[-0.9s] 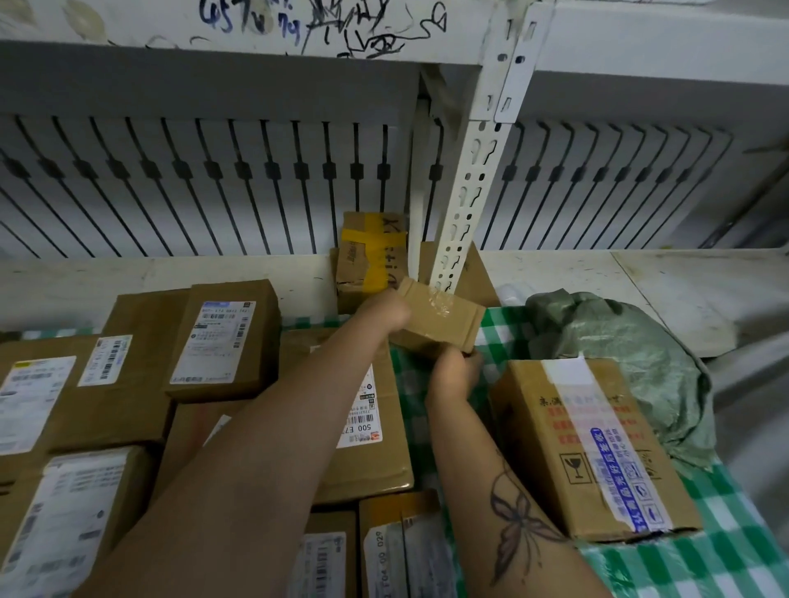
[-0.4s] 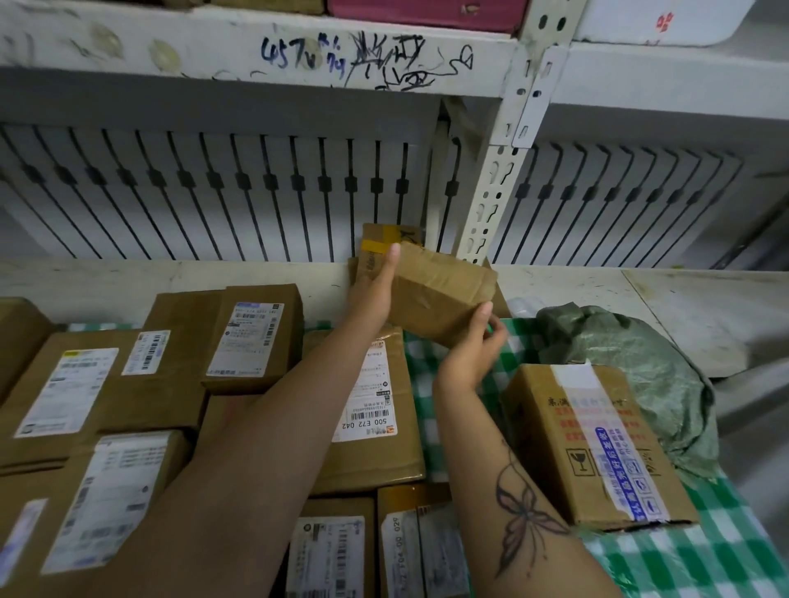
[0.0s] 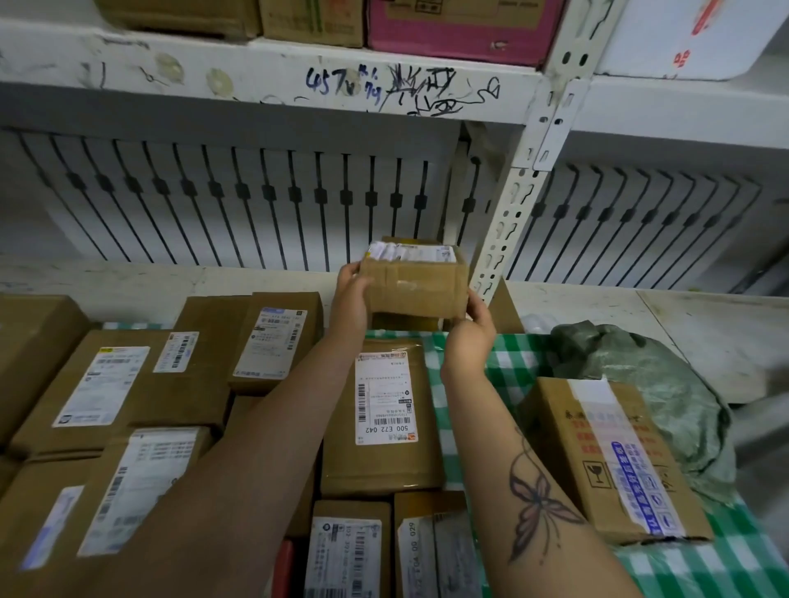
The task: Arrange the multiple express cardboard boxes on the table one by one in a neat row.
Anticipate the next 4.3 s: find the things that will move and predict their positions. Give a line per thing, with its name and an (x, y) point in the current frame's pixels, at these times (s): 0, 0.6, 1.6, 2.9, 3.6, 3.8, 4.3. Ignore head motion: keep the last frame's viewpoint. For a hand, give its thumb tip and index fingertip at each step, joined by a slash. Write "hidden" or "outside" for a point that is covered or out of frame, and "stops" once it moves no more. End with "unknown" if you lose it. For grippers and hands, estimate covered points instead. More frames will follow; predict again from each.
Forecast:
small brown cardboard box with white label: (414, 281) (372, 302) (366, 323) stops
printed cardboard box with white and blue tape: (611, 459) (611, 459) (611, 459) (589, 377) (559, 378) (564, 378) (525, 385)
left hand: (369, 274)/(369, 266) (341, 300)/(335, 284) (414, 347)/(416, 345) (555, 417)/(531, 429) (511, 371)/(539, 383) (504, 390)/(531, 390) (503, 400)/(485, 431)
right hand: (457, 312)/(459, 287) (407, 320)/(405, 303) (423, 352)/(428, 328) (637, 404)/(716, 380) (663, 395)/(653, 397) (641, 392)/(592, 410) (556, 424)/(550, 413)

